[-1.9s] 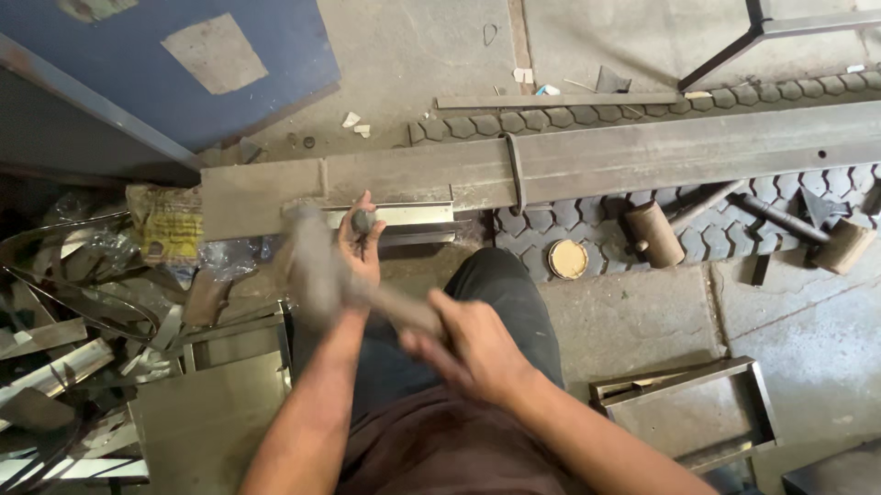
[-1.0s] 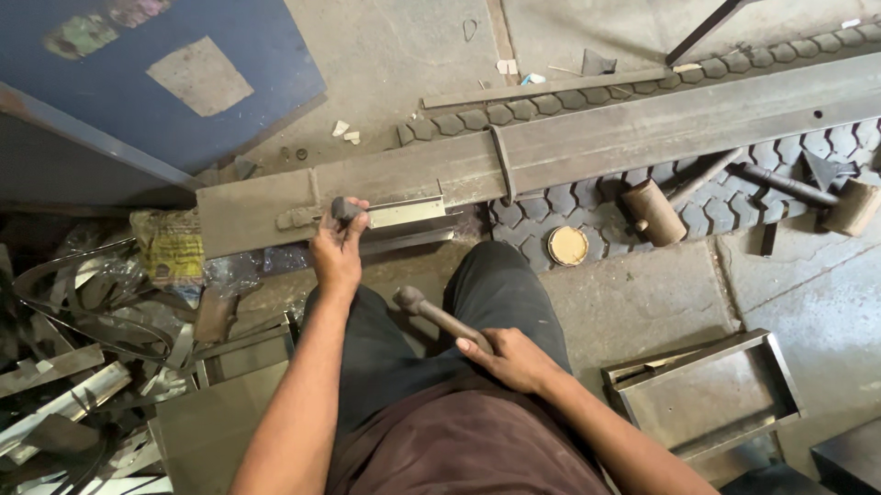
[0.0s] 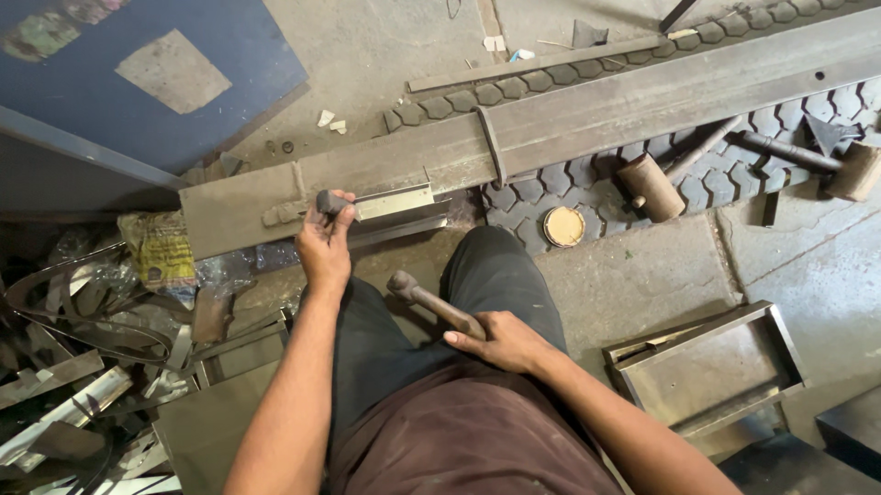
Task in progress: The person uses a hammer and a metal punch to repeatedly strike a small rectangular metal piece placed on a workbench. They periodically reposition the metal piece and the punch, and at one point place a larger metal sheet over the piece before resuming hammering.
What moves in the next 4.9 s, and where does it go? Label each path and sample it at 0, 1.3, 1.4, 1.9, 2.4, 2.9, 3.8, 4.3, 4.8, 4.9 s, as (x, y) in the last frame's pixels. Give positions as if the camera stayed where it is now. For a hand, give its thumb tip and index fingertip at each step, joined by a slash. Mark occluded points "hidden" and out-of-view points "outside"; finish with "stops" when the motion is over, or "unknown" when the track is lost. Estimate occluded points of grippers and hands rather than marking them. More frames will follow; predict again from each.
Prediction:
ball-peen hammer with wooden handle: (440, 309) (465, 317) (462, 312) (453, 310) (453, 313) (458, 311) (448, 298) (389, 254) (407, 212) (411, 223)
steel punch: (333, 205) (328, 204) (324, 206) (332, 212) (329, 194) (341, 197) (357, 200) (349, 202) (356, 200) (357, 199)
left hand: (351, 208)/(340, 195) (333, 203)/(327, 192) (328, 205)/(322, 192) (356, 211)/(342, 201) (353, 193)/(343, 187) (363, 203)/(350, 192) (375, 212)/(368, 193) stops
right hand: (449, 339)/(470, 334) (482, 329)/(485, 345) (481, 323)/(488, 347) (475, 315)/(489, 348) (469, 319)/(482, 348) (468, 317)/(486, 346) (470, 306)/(478, 331) (417, 264)/(438, 286) (495, 277)/(458, 288) (461, 280)/(445, 278)

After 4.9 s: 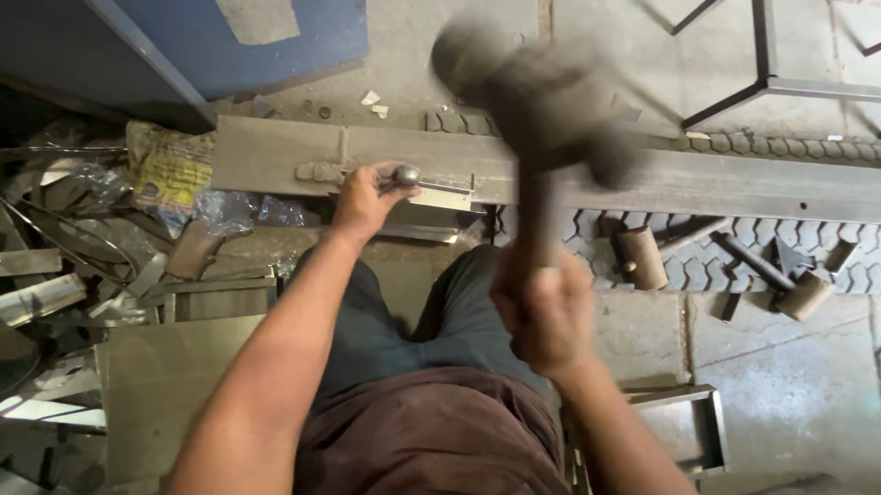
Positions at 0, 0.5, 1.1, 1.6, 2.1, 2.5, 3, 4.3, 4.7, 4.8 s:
ball-peen hammer with wooden handle: (540, 186) (495, 290) (415, 302) (415, 302) (415, 302) (409, 298) (408, 301) (483, 227) (504, 265) (502, 267)
steel punch: (402, 177) (405, 168) (400, 172) (375, 149) (395, 156) (402, 159) stops
folded sheet-metal piece with small latch loop: (417, 201) (417, 201) (417, 201) (403, 180) (412, 183) stops
left hand: (418, 189)/(412, 170) (418, 183)/(415, 169) (414, 183)/(408, 164) (397, 158)/(391, 145) (413, 168)/(410, 158) stops
right hand: (538, 258)/(503, 260) (501, 316)/(494, 326) (413, 265)/(424, 244) (429, 196)/(424, 164) (425, 244)/(435, 212) (399, 318)/(416, 276) (397, 309)/(423, 280) (499, 259)/(492, 298) (515, 296)/(498, 329) (513, 297)/(496, 330)

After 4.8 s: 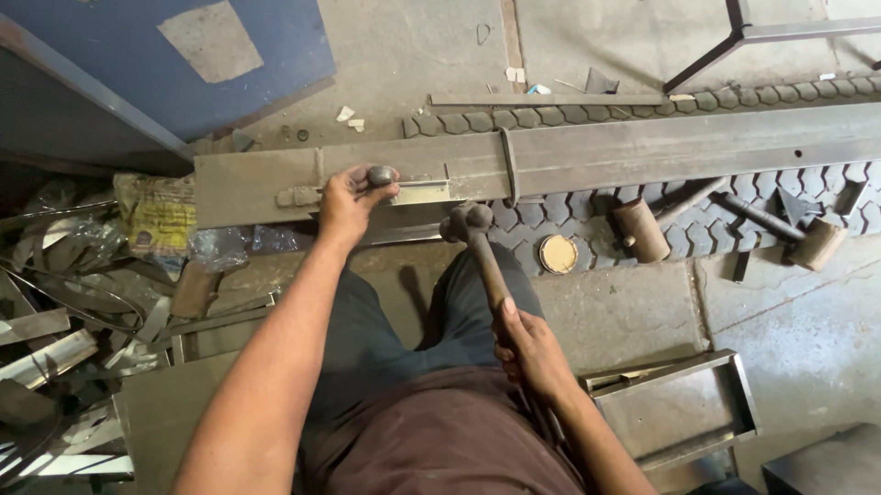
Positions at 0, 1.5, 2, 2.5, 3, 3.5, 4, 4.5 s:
ball-peen hammer with wooden handle: (491, 275) (443, 252) (454, 322) (458, 319) (462, 315) (464, 310) (467, 309) (471, 312)
steel punch: (380, 177) (379, 196) (358, 177) (368, 193) stops
left hand: (396, 190)/(391, 177) (394, 201)/(392, 179) (365, 172)/(357, 167) (392, 199)/(379, 178) (390, 201)/(376, 182) stops
right hand: (509, 302)/(498, 337) (467, 270)/(471, 308) (468, 340)/(482, 367) (465, 332)/(477, 367) stops

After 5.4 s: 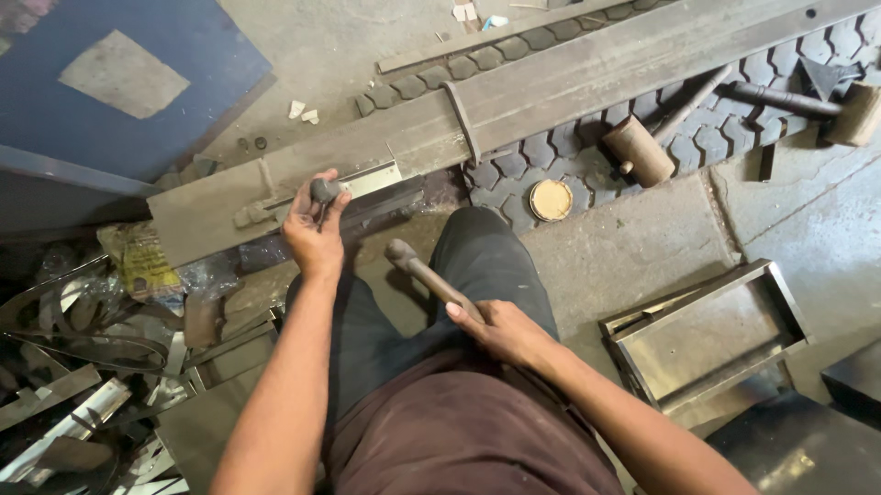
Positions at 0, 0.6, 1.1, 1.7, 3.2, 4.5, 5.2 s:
ball-peen hammer with wooden handle: (443, 289) (372, 261) (419, 297) (424, 292) (420, 284) (456, 297) (408, 295)
steel punch: (324, 193) (320, 191) (317, 190) (318, 188) (320, 185) (318, 190) (244, 286)
left hand: (348, 195)/(328, 176) (357, 203)/(336, 181) (329, 191)/(312, 175) (331, 190)/(318, 176) (339, 192)/(323, 176) (320, 186)/(310, 175) (263, 278)/(245, 277)
right hand: (448, 307)/(470, 328) (379, 296)/(415, 303) (436, 318)/(457, 331) (428, 316)/(456, 331) (429, 304)/(456, 324) (458, 301)/(478, 338) (403, 302)/(421, 292)

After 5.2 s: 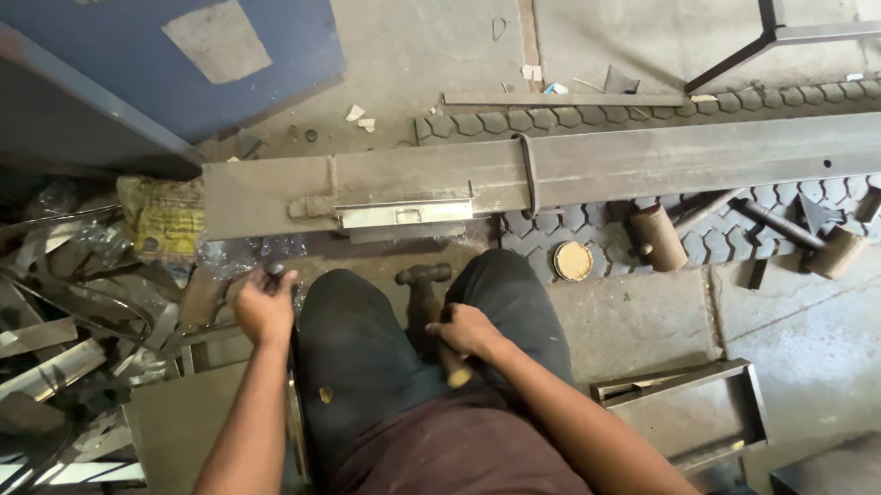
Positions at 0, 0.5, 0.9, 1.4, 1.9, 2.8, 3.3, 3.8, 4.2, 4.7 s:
steel punch: (273, 276) hidden hidden hidden hidden hidden hidden (301, 277) (301, 267) (340, 240)
folded sheet-metal piece with small latch loop: (407, 217) (408, 223) (412, 254) (444, 337) (427, 356) (418, 251) (403, 224) stops
left hand: (294, 273)/(276, 268) (324, 274)/(257, 261) (406, 295)/(382, 250) (433, 361)/(434, 331) (429, 369)/(419, 345) (401, 272)/(428, 237) (388, 235)/(381, 192) (295, 286)/(284, 280) (296, 267)/(298, 274) (341, 243)/(346, 229)
right hand: (431, 328)/(446, 322) (436, 247)/(435, 196) (457, 258)/(442, 232) (530, 350)/(578, 248) (500, 349)/(510, 333) (469, 268)/(486, 245) (439, 234)/(449, 191) (438, 239)/(448, 187) (447, 236)/(454, 187) (450, 237)/(450, 182)

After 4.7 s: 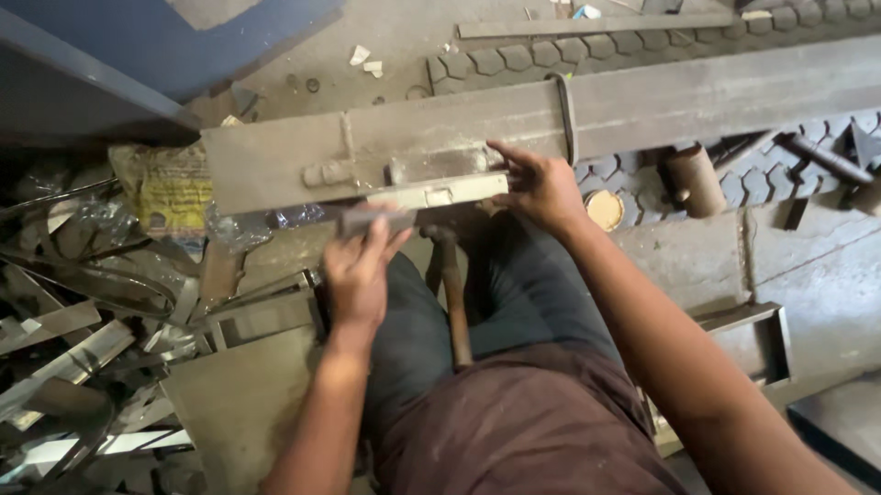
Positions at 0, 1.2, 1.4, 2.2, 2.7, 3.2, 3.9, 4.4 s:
ball-peen hammer with wooden handle: (453, 293) (458, 306) (446, 298) (559, 344) (515, 330) (519, 339) (511, 292) (523, 347)
steel punch: (374, 219) (428, 194) (430, 196) (436, 214) (426, 211) (430, 217) (425, 217) (421, 217)
folded sheet-metal piece with small latch loop: (436, 194) (450, 213) stops
left hand: (377, 223)/(380, 206) (451, 204)/(443, 192) (448, 207)/(440, 189) (455, 214)/(452, 194) (443, 219)/(441, 202) (443, 223)/(442, 206) (434, 232)/(451, 212) (439, 223)/(436, 209)
right hand: (490, 205)/(489, 143) (447, 302)/(462, 265) (424, 301)/(448, 279) (561, 380)/(561, 350) (511, 352)/(527, 351) (510, 361)/(528, 365) (488, 311)/(510, 326) (496, 346)/(506, 350)

